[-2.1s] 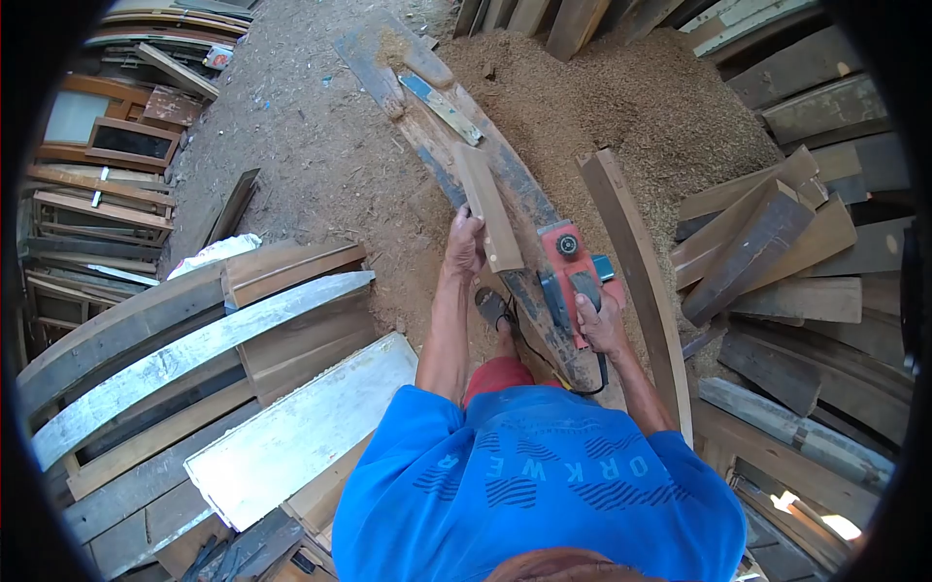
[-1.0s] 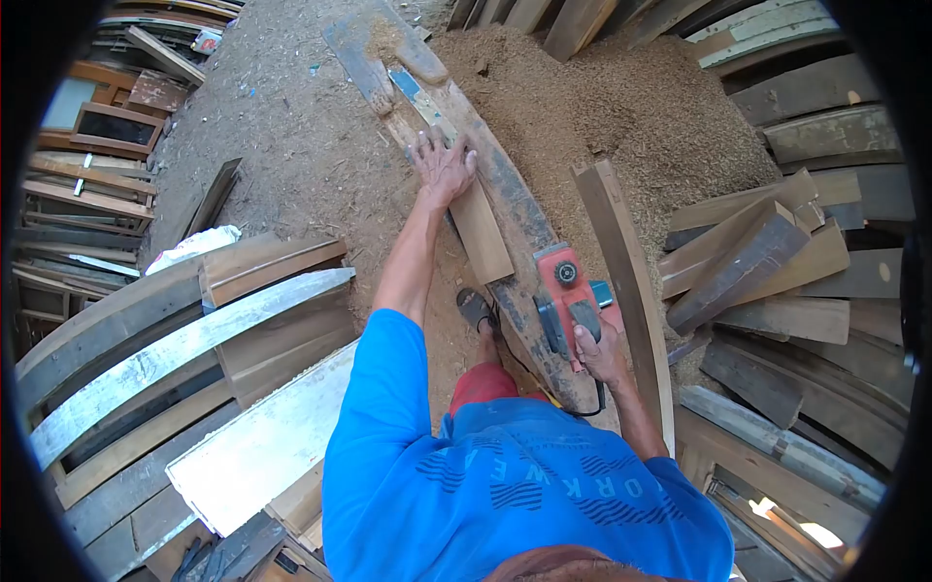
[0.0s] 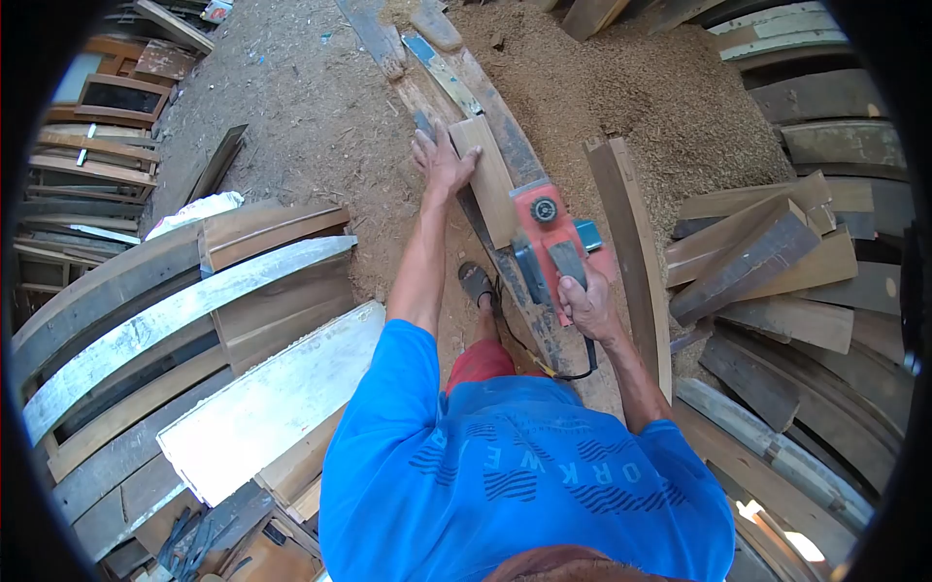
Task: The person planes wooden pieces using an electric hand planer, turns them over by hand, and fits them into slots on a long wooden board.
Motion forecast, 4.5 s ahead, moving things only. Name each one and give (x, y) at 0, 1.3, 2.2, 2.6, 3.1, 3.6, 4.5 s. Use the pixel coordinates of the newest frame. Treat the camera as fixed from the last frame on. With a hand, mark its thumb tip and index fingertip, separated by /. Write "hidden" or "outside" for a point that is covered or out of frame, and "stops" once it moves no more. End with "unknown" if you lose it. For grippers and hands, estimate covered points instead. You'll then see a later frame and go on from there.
red electric hand planer: (555, 250) (479, 156) (466, 139) (491, 189) (479, 175) (479, 165) (476, 128)
short wooden block: (486, 180) (486, 217) stops
left hand: (480, 150)/(435, 119) (421, 295)/(413, 288) (429, 317)/(422, 313) (421, 333)/(417, 329) (433, 317)/(426, 312) (422, 335)/(417, 333) (431, 292)/(422, 286)
right hand: (565, 278)/(565, 285) (479, 142)/(482, 164) (455, 113)/(467, 135) (488, 195)/(493, 213) (468, 180)/(479, 187) (478, 151)/(478, 169) (474, 109)/(479, 129)

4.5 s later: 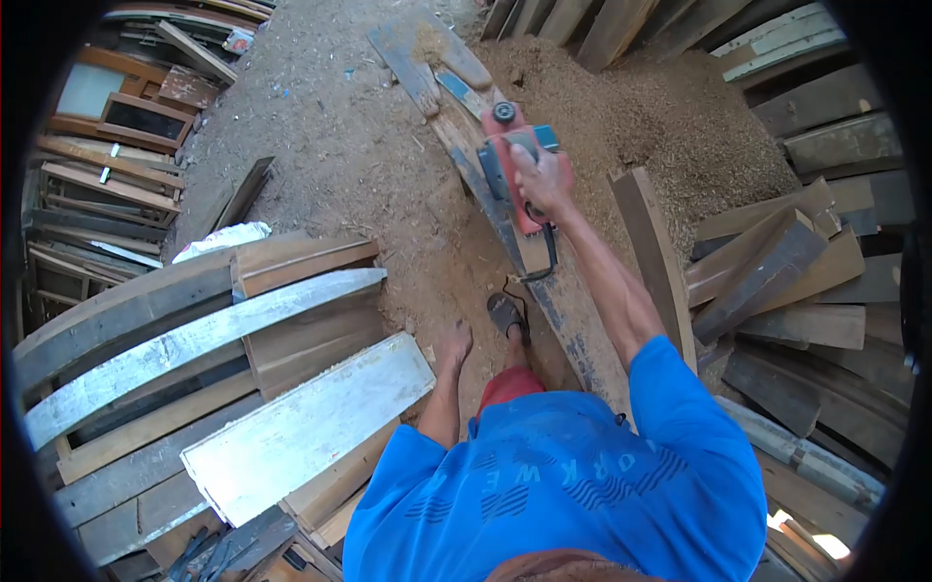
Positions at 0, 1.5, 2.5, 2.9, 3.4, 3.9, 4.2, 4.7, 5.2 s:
red electric hand planer: (518, 163) (610, 308) (606, 306) (603, 307) stops
short wooden block: (529, 240) (505, 238) (497, 274) (505, 275) (518, 285) (525, 324) (524, 345) (595, 389) (672, 482)
left hand: (468, 320)/(458, 315) (483, 254)/(526, 244) (465, 251)/(505, 238) (485, 250)/(502, 240) (518, 296)/(510, 270) (486, 296)/(532, 285) (458, 306)/(507, 267) (592, 403)/(602, 372) (659, 465)/(668, 446)
right hand: (514, 146)/(517, 164) (613, 321)/(614, 336) (610, 320)/(607, 337) (607, 321)/(598, 326) (609, 326)/(622, 317) (551, 398)/(541, 336) (550, 411)/(554, 341) (583, 415)/(599, 368) (657, 499)/(676, 480)

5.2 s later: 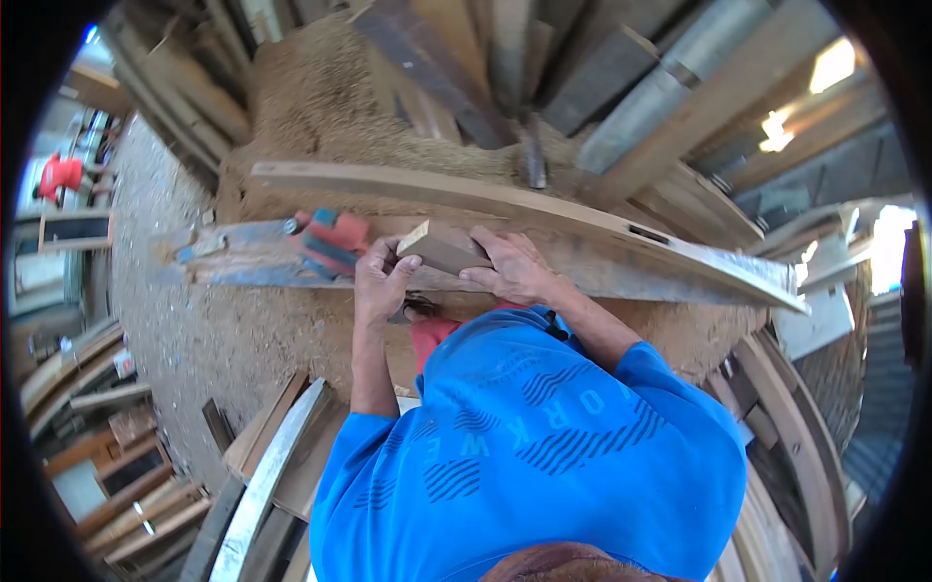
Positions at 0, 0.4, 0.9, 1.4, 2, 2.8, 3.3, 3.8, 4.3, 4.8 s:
short wooden block: (444, 250) (666, 247) (682, 242) (678, 240) (675, 237) (676, 244) (691, 245) (673, 230) stops
left hand: (417, 259)/(409, 240) (539, 243)/(533, 212) (574, 233)/(577, 195) (569, 227)/(575, 206) (572, 221)/(575, 206) (616, 244)/(617, 217) (664, 236)/(658, 213) (617, 223)/(608, 189) (601, 235)/(602, 211) (609, 227)/(602, 193)
right hand: (467, 277)/(471, 242) (651, 251)/(652, 231) (674, 248)/(675, 233) (675, 243)/(673, 233) (673, 243)/(670, 230) (682, 254)/(674, 231) (687, 222)/(661, 243) (680, 240)/(681, 227) (673, 249)/(673, 233) (673, 236)/(671, 228)

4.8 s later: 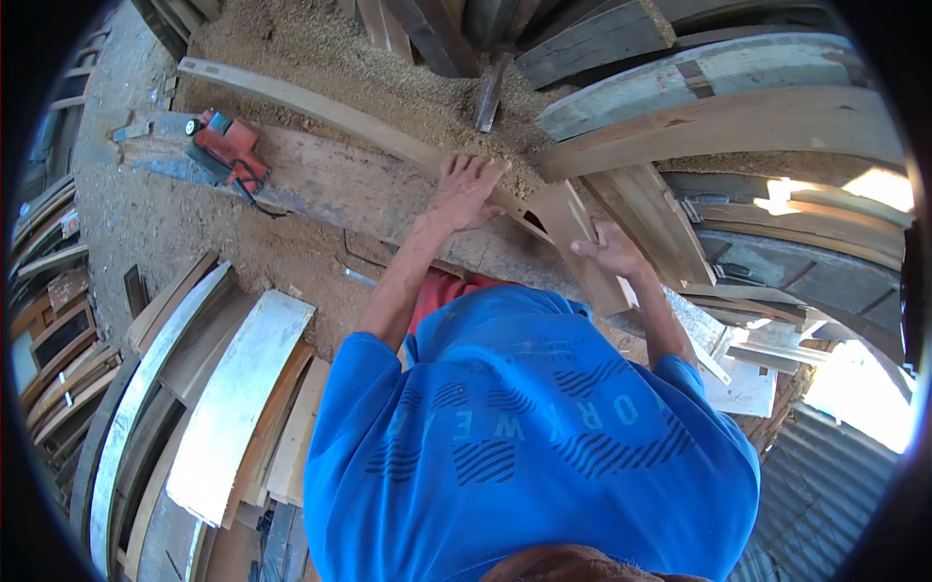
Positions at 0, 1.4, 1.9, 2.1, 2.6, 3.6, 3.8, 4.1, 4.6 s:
short wooden block: (580, 244) (112, 497) (78, 447) (73, 401) (90, 258) (78, 184) (78, 182) (81, 171) (81, 171)
blue and white wooden strip: (169, 124) (169, 124) (169, 124) (169, 124) (169, 124) (169, 124) (169, 124) (169, 124) (151, 133)
left hand: (499, 207)/(505, 165) (195, 293)/(211, 267) (171, 279)/(176, 259) (173, 269)/(177, 254) (176, 212)/(181, 204) (148, 124)/(145, 121) (149, 127)/(146, 125) (148, 125)/(138, 131) (141, 128)/(130, 146)
right hand: (575, 248)/(581, 237) (285, 247)/(286, 251) (283, 225)/(297, 223) (269, 203)/(280, 194) (216, 182)/(224, 150) (210, 167)/(214, 160) stops

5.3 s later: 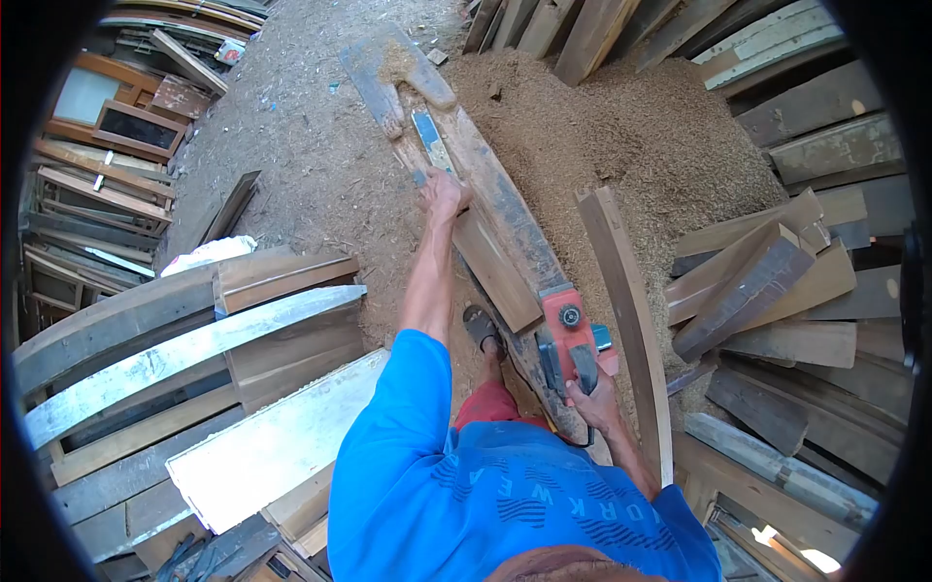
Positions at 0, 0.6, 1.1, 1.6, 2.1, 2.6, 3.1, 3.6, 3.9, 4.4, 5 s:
red electric hand planer: (575, 345) (574, 343) (575, 347) (577, 333) (554, 321) (540, 323) (506, 291) (469, 215) (474, 218) (502, 317) (455, 214)
short wooden block: (495, 269) (495, 269) (495, 269) (471, 260) (474, 259) (479, 252) (487, 282) stops
left hand: (465, 185)/(430, 175) (447, 172)/(428, 148) (512, 299)/(469, 261) (493, 315)/(492, 278) (502, 250)/(460, 217) (470, 235)/(439, 211) (439, 226)/(414, 219) (441, 314)/(430, 307) (443, 338)/(434, 329) (450, 361)/(438, 351) (444, 368)/(436, 362)
right hand: (571, 384)/(577, 369) (570, 383)/(576, 372) (569, 382)/(576, 370) (568, 369)/(577, 360) (550, 349)/(561, 343) (552, 345)/(550, 348) (511, 305)/(518, 307) (468, 195)/(476, 209) (474, 201)/(475, 218) (506, 333)/(513, 331) (445, 191)/(459, 209)

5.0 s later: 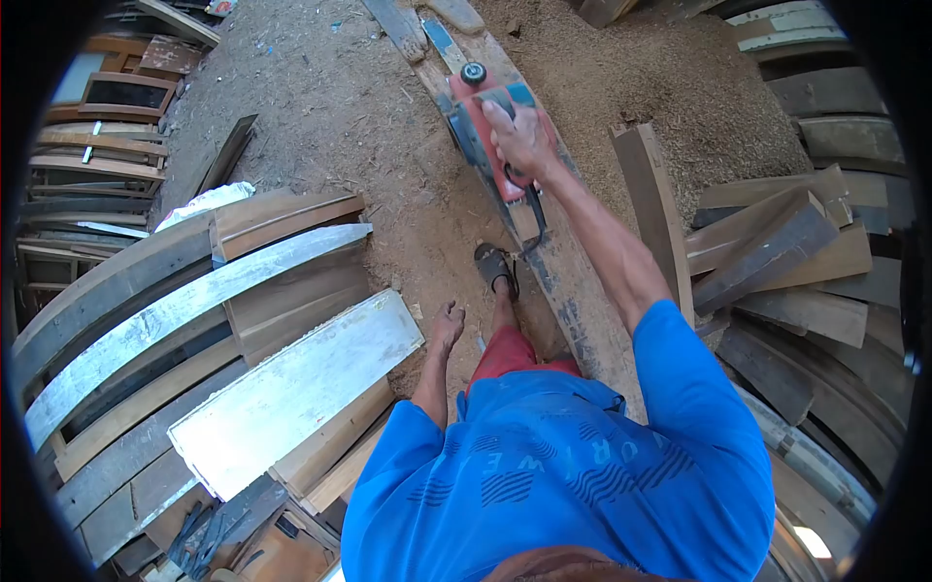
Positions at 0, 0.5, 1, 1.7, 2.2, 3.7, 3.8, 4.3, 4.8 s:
red electric hand planer: (495, 132) (533, 215) (520, 202) (500, 128) (585, 278) (608, 293) (609, 293) (607, 265) (566, 234)
short wooden block: (520, 215) (520, 215) (520, 215) (520, 215) (520, 215) (517, 171) (521, 171) (524, 164) (519, 151)
left hand: (462, 307)/(452, 301) (457, 323)/(448, 318) (462, 323)/(454, 319) (450, 325)/(444, 321) (471, 246)/(444, 236) (517, 195)/(507, 206) (517, 203)/(487, 195) (535, 175)/(508, 135) (470, 163)/(435, 144)
right hand: (485, 107)/(495, 130) (535, 219)/(534, 233) (517, 212)/(523, 213) (492, 100)/(496, 126) (591, 289)/(585, 291) (606, 307)/(603, 315) (611, 305)/(607, 312) (615, 284)/(606, 288) (567, 250)/(570, 257)

